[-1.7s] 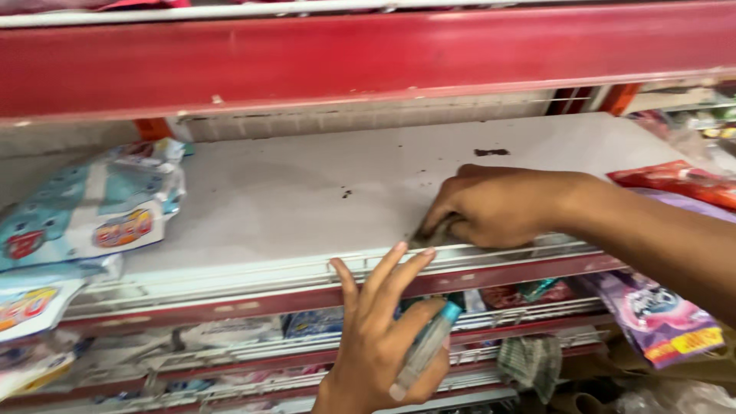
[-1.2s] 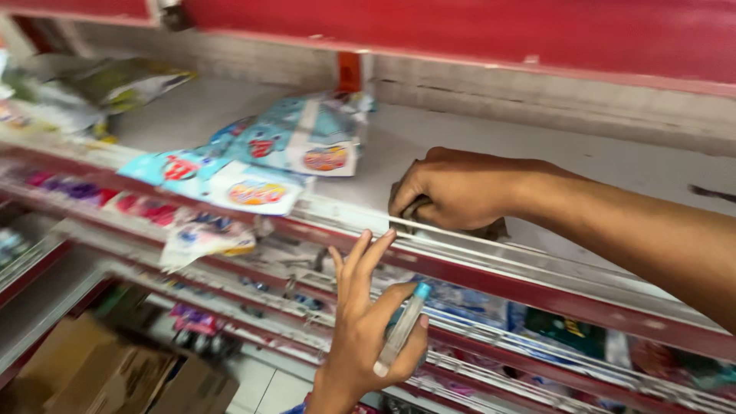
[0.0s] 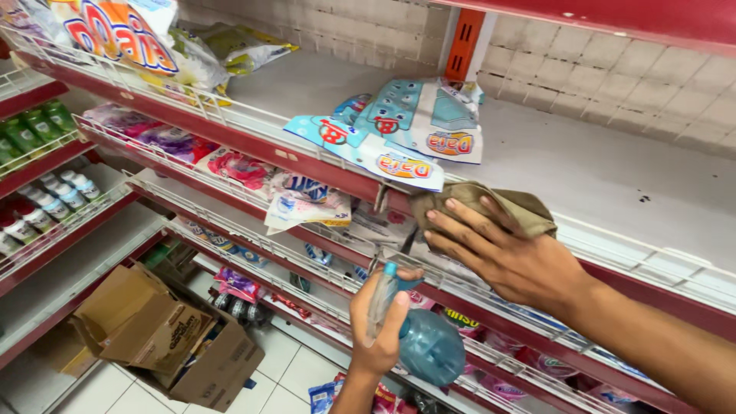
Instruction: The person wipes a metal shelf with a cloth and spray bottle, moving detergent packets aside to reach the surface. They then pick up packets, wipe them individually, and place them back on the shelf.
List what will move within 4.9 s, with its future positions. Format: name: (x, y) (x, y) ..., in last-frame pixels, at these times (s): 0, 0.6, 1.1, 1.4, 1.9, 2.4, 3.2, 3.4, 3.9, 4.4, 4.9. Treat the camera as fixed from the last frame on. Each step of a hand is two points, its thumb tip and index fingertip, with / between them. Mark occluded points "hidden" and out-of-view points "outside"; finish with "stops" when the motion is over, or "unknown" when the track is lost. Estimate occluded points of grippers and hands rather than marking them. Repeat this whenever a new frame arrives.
olive-brown cloth: (489, 214) (548, 250) (527, 238) (452, 214) (564, 248) (487, 216) (518, 221) (617, 273) outside outside outside
blue spray bottle: (416, 331) (430, 331) (425, 316) (409, 305) (478, 314) (463, 297) (512, 317) (593, 360) outside (679, 409) outside
left hand: (402, 294)/(409, 276) (420, 272)/(431, 268) (427, 276)/(429, 267) (402, 272)/(406, 255) (490, 300)/(489, 273) (469, 280)/(463, 257) (519, 299)/(488, 237) (618, 352)/(598, 323) outside (702, 398)/(687, 364) outside
right hand: (472, 257)/(424, 227) (544, 287)/(489, 245) (499, 274)/(469, 232) (433, 250)/(405, 205) (517, 274)/(504, 233) (451, 260)/(444, 215) (488, 263)/(489, 219) (584, 302)/(563, 264) outside outside outside

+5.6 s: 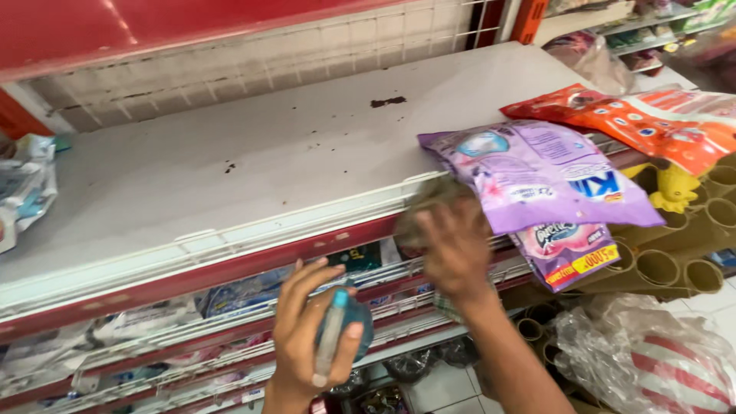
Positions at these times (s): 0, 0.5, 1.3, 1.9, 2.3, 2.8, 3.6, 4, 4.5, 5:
olive-brown cloth: (435, 213) (440, 210) (617, 189) (694, 181) (650, 160) (686, 181) (654, 154) (620, 167) (540, 187) (303, 230)
blue spray bottle: (342, 331) (422, 300) (583, 269) (638, 267) (632, 230) (638, 215) (620, 216) (598, 222) (487, 273) (284, 388)
lilac So Klin detergent packet: (538, 176) (538, 176) (510, 186) (535, 168) (521, 129) (529, 121) (499, 129) (537, 125) stops
orange detergent packet: (633, 121) (633, 121) (633, 121) (654, 121) (673, 97) (707, 95) stops
left hand: (356, 318)/(347, 288) (450, 295)/(435, 262) (609, 261)/(603, 226) (664, 267)/(653, 230) (666, 218)/(635, 184) (696, 198)/(664, 159) (639, 217)/(632, 183) (624, 225)/(610, 191) (524, 268)/(503, 233) (288, 369)/(273, 337)
right hand: (435, 231)/(423, 208) (457, 246)/(437, 222) (643, 189)/(641, 159) (723, 177)/outside (671, 148)/(673, 98) (719, 190)/(726, 154) (624, 194)/(635, 149) (584, 198)/(598, 162) (504, 220)/(511, 188) (295, 277)/(257, 255)

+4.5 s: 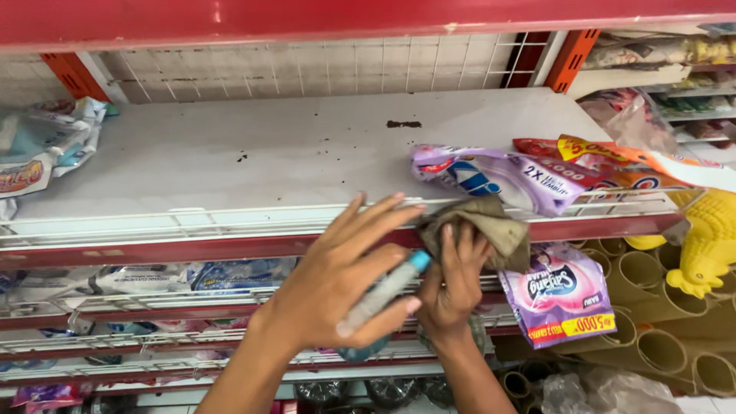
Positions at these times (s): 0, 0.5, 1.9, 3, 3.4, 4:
olive-brown cloth: (477, 230) (231, 231) outside (491, 366) (417, 288) (409, 289)
blue spray bottle: (377, 305) (164, 376) outside (407, 387) (352, 352) (360, 346)
left hand: (414, 308)/(404, 269) (172, 359)/(170, 326) outside (431, 347)/(425, 343) (370, 336)/(345, 301) (371, 336)/(353, 297)
right hand: (440, 257)/(446, 226) (219, 275)/(180, 246) outside/(305, 401) (489, 369)/(493, 357) (408, 307)/(397, 285) (401, 311)/(396, 288)

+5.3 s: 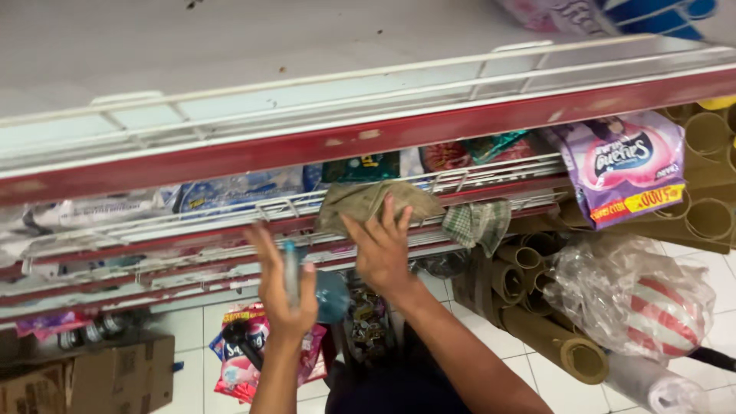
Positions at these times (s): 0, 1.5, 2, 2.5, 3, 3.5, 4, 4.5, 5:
olive-brown cloth: (375, 205) (329, 210) (356, 218) (108, 253) (102, 246) (206, 234) (78, 240) (232, 224) (185, 231)
blue spray bottle: (316, 290) (308, 313) (324, 319) (149, 350) (173, 336) (226, 324) (146, 319) (236, 316) (211, 306)
left hand: (309, 264)/(265, 229) (314, 283)/(279, 247) (316, 290)/(306, 264) (114, 320)/(81, 301) (135, 305)/(103, 285) (198, 292)/(178, 275) (99, 290)/(67, 278) (220, 287)/(196, 265) (183, 284)/(145, 266)
right hand: (370, 235)/(350, 217) (339, 239)/(299, 226) (351, 245)/(316, 229) (130, 286)/(57, 276) (142, 290)/(67, 270) (224, 267)/(166, 257) (111, 281)/(43, 265) (241, 257)/(190, 244) (194, 271)/(146, 247)

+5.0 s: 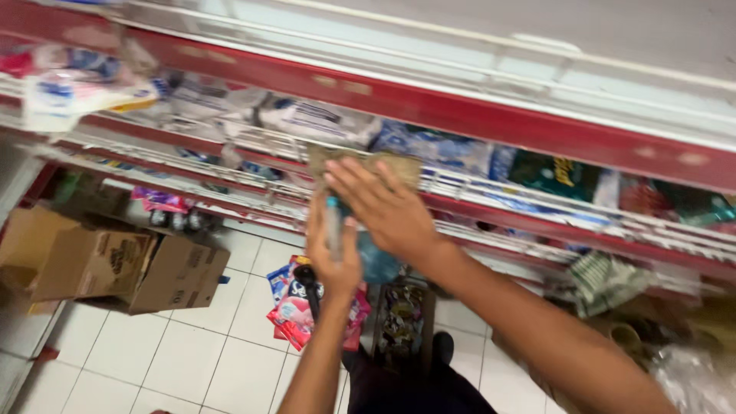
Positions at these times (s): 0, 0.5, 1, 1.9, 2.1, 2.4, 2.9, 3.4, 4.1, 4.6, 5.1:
olive-brown cloth: (366, 173) (580, 247) (476, 307) (538, 302) (501, 249) (456, 228) (515, 253) (433, 236) (396, 217) (369, 210) (303, 193)
blue spray bottle: (362, 247) (475, 322) (405, 340) (446, 321) (431, 321) (420, 323) (488, 319) (408, 290) (374, 276) (367, 275) (297, 245)
left hand: (349, 218)/(325, 189) (495, 303)/(494, 275) (408, 308)/(405, 300) (461, 275)/(451, 273) (436, 276)/(427, 279) (417, 285)/(412, 281) (484, 278)/(482, 264) (398, 250)/(394, 235) (364, 241)/(359, 230) (358, 237)/(356, 225) (277, 212)/(273, 202)
right hand: (355, 211)/(332, 173) (563, 288)/(552, 248) (487, 324)/(484, 306) (544, 314)/(544, 298) (494, 275)/(497, 255) (436, 254)/(421, 229) (504, 272)/(479, 252) (419, 252)/(398, 230) (389, 239)/(362, 218) (378, 234)/(352, 214) (303, 212)/(279, 192)

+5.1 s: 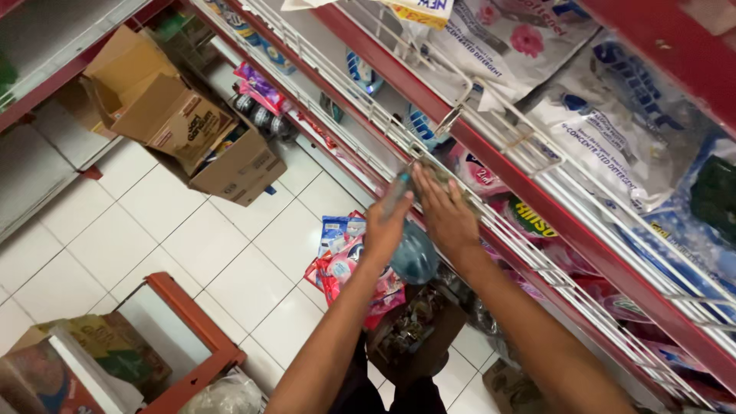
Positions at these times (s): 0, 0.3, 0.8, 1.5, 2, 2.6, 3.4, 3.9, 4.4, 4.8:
olive-brown cloth: (443, 186) (449, 191) (488, 239) (661, 392) outside outside outside outside outside outside
blue spray bottle: (409, 239) (421, 254) (444, 289) outside outside outside outside outside outside outside
green checkered cloth: outside outside outside outside outside outside (604, 402) (554, 378) outside outside
left hand: (410, 195)/(404, 178) (418, 211)/(416, 199) (460, 250)/(454, 230) (628, 402)/(622, 383) outside outside outside (588, 409)/(587, 396) outside outside
right hand: (430, 205)/(419, 172) (444, 222)/(430, 190) (476, 265)/(467, 230) (630, 406)/(643, 370) outside outside outside outside outside outside

